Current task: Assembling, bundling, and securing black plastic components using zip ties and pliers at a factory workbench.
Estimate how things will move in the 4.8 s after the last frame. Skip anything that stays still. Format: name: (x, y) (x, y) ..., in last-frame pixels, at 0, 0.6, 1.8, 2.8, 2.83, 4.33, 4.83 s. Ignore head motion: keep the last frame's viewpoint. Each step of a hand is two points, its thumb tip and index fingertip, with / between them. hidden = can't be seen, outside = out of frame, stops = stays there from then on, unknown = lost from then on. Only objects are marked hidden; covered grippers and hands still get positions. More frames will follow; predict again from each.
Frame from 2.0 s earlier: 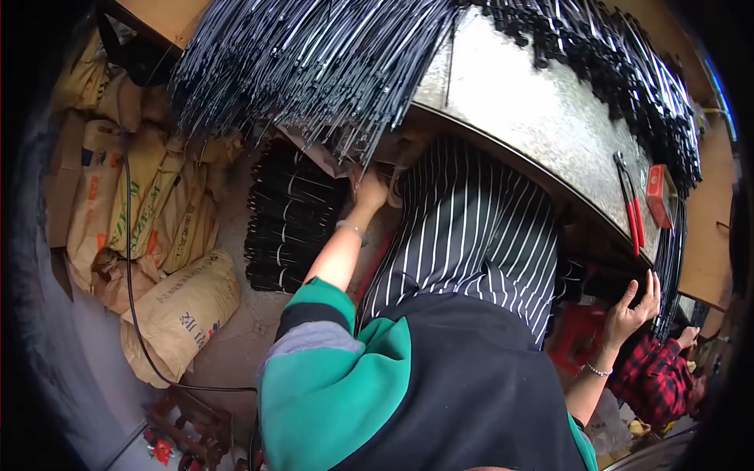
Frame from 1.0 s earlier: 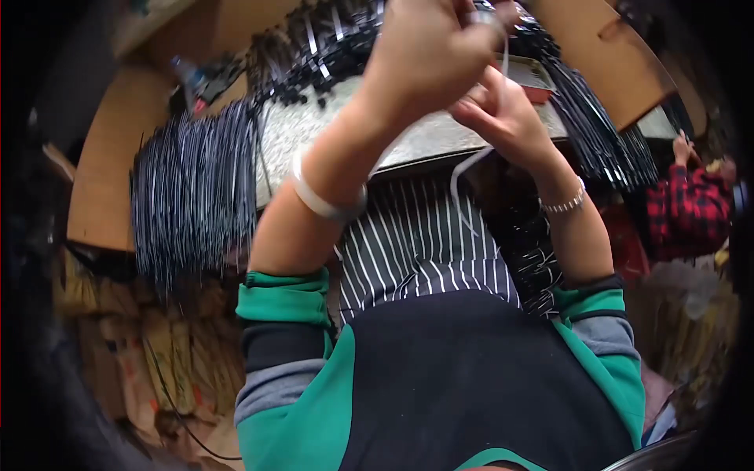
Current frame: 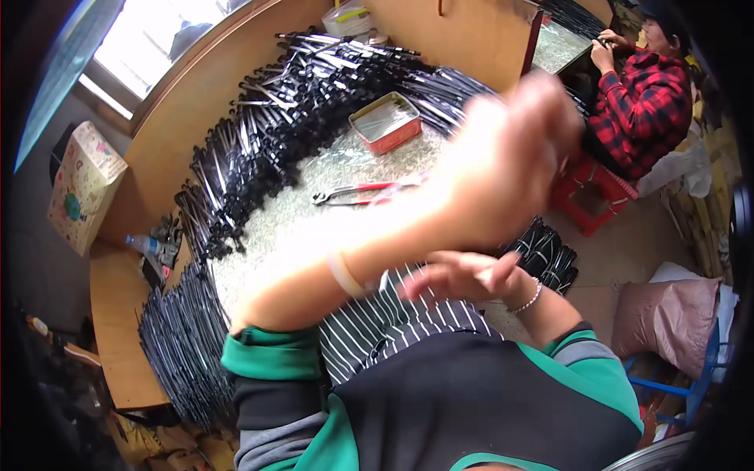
white plastic tie strap: (441, 96) (480, 86) (504, 105) (553, 168) (551, 166) (276, 179) (286, 259)
thick bundle of black rib assemblies: (459, 104) (488, 124) (511, 134) (543, 197) (539, 191) (284, 253) (292, 254)
left hand: (532, 137)/(551, 137) (466, 108)/(436, 97) (475, 97)/(461, 108) (521, 156)/(492, 143) (517, 153)/(483, 138) (319, 261)/(320, 232) (267, 242)/(285, 267)
right hand: (475, 285)/(407, 284) (483, 75)/(486, 89) (523, 96)/(512, 117) (576, 155)/(561, 179) (574, 149)/(557, 170) (266, 203)/(294, 217) (289, 240)/(289, 228)

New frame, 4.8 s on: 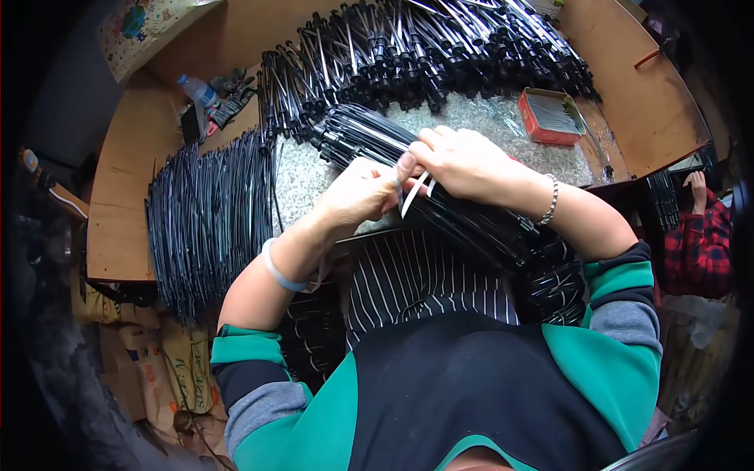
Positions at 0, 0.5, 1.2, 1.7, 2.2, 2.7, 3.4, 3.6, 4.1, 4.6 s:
white plastic tie strap: (412, 191) (420, 197) (418, 195) (430, 196) (427, 191) (436, 170) (431, 197) (428, 177) (447, 155) (420, 184)
thick bundle of black rib assemblies: (430, 191) (440, 195) (434, 199) (431, 209) (430, 206) (436, 206) (431, 205) (427, 190) (428, 188) (421, 194)
left hand: (414, 163)/(410, 200) (434, 155)/(421, 164) (405, 222)/(412, 172) (428, 183)/(434, 159) (400, 156)/(412, 159) (428, 175)/(431, 160) (385, 200)/(396, 217) (362, 162)/(378, 192) (432, 166)/(435, 183) (385, 199)/(401, 196)
right hand: (421, 171)/(426, 157) (444, 160)/(424, 155) (385, 124)/(399, 152) (428, 117)/(454, 160) (426, 121)/(436, 159) (434, 126)/(454, 162) (441, 131)/(468, 166) (440, 133)/(471, 162) (456, 92)/(465, 129) (420, 186)/(412, 179)

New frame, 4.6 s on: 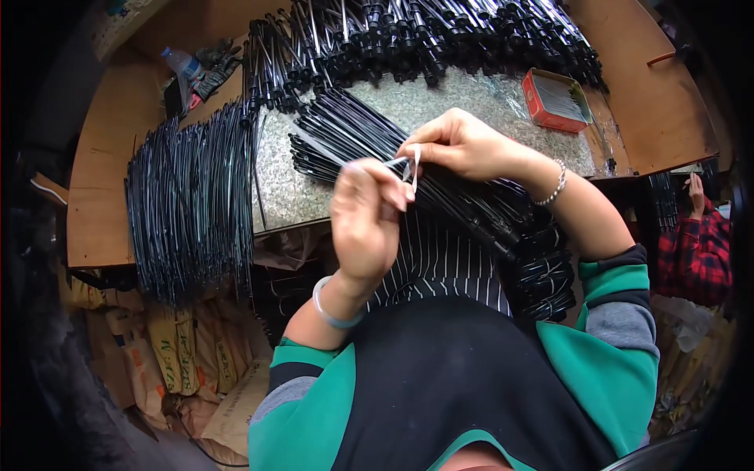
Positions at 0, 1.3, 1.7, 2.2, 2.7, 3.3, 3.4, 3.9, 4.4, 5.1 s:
white plastic tie strap: (411, 165) (451, 158) (419, 171) (431, 315) (249, 339) (266, 350) (264, 341) (264, 341) hidden hidden
thick bundle of black rib assemblies: (412, 177) (439, 170) (410, 176) (407, 317) (273, 338) (281, 348) (278, 339) (278, 339) hidden hidden
red-handled pliers: (507, 154) (507, 154) (507, 154) (507, 154) (507, 154) (507, 154) (507, 154) (507, 154) (511, 135) (519, 133)
left hand: (371, 179)/(389, 177) (364, 130)/(369, 96) (349, 151)/(316, 132) (448, 329)/(477, 298) (289, 307)/(299, 291) (293, 336)/(296, 338) (301, 326)/(302, 330) (322, 286)/(317, 281) (226, 163)/(218, 154) (160, 169)/(153, 165)
right hand: (412, 165)/(402, 157) (437, 231)/(440, 147) (468, 229)/(451, 155) (503, 360)/(469, 282) (314, 322)/(313, 300) (358, 281)/(362, 265) (363, 279)/(369, 265) (379, 258)/(369, 245) (516, 142)/(530, 142) (526, 142)/(540, 145)

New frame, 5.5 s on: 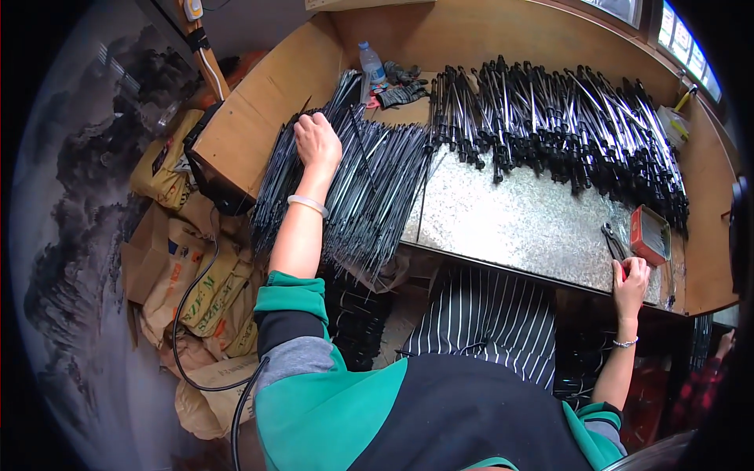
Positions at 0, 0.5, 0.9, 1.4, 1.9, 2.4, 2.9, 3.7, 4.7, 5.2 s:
red-handled pliers: (616, 252) (630, 273) stops
small bunch of thin black ribs: (326, 127) (546, 100) (592, 192) (526, 276) (575, 288) (618, 319) (595, 249) (572, 228) (607, 198) (600, 197)
left hand: (325, 123)/(317, 118) (523, 130)/(519, 109) (538, 249)/(538, 236) (502, 328)/(495, 352) (536, 380)/(529, 383) (615, 303)/(619, 204) (593, 196)/(595, 159) (573, 183)/(569, 149) (382, 154)/(360, 143) (348, 121)/(344, 121)
right hand: (619, 263)/(628, 263) (544, 192)/(569, 140) (617, 151)/(594, 167) (576, 264)/(592, 243) (561, 324)/(547, 315) (608, 430)/(598, 408) (592, 340)/(585, 315) (575, 327)/(568, 302) (627, 263)/(615, 230) (602, 236)/(593, 211)

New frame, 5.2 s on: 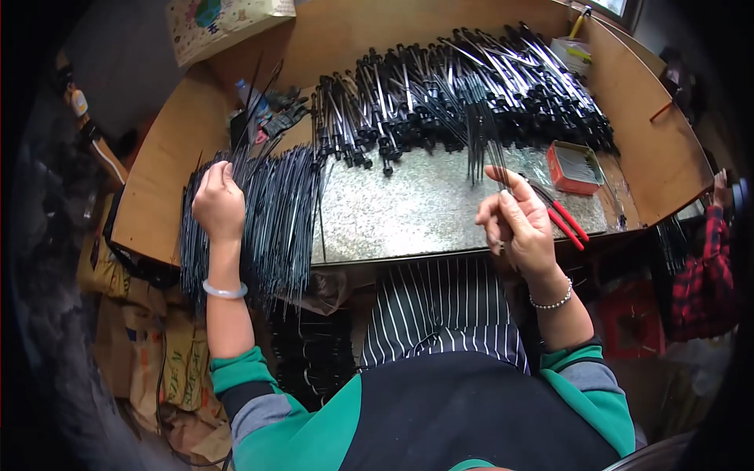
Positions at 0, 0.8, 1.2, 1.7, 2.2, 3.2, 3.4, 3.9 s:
small bunch of thin black ribs: (489, 153) (493, 160) (517, 183) (529, 177) (499, 207) (488, 213) stops
left hand: (227, 169)/(226, 170) (464, 166)/(419, 107) (501, 133)/(486, 83) (492, 151)/(438, 82) (508, 144)/(519, 145) (498, 234)/(516, 221) (487, 219)/(520, 217) (491, 226)/(526, 219)
right hand: (504, 192)/(487, 169) (535, 218)/(504, 196) (559, 213)/(525, 200) (570, 219)/(536, 209) (517, 280)/(508, 279) (487, 219)/(475, 200) (524, 190)/(518, 175) (573, 155)/(576, 151)

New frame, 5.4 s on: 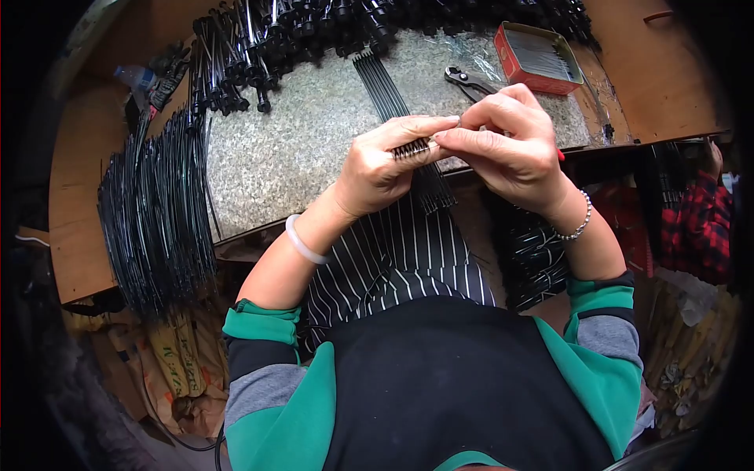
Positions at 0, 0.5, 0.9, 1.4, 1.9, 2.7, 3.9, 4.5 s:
small bunch of thin black ribs: (404, 135) (404, 134) (404, 136) (404, 136) (405, 136) (433, 166) hidden (364, 254)
thin metal wire: (441, 138) (431, 144) (419, 151) (413, 152) (404, 156) (481, 236) hidden (304, 353)
thin metal wire: hidden hidden hidden hidden hidden hidden (432, 158) (417, 161)
left hand: (422, 153)/(460, 149) (423, 156)/(461, 150) (427, 154)/(459, 148) (432, 160)/(455, 152) (441, 167)/(456, 153) (432, 221)/(468, 168) unknown
right hand: (463, 155)/(449, 138) (462, 156)/(447, 143) (457, 160)/(434, 148) (456, 160)/(430, 147) (447, 167)/(416, 149) (529, 55)/(533, 51) (454, 173)/(449, 163) (444, 177)/(434, 163)

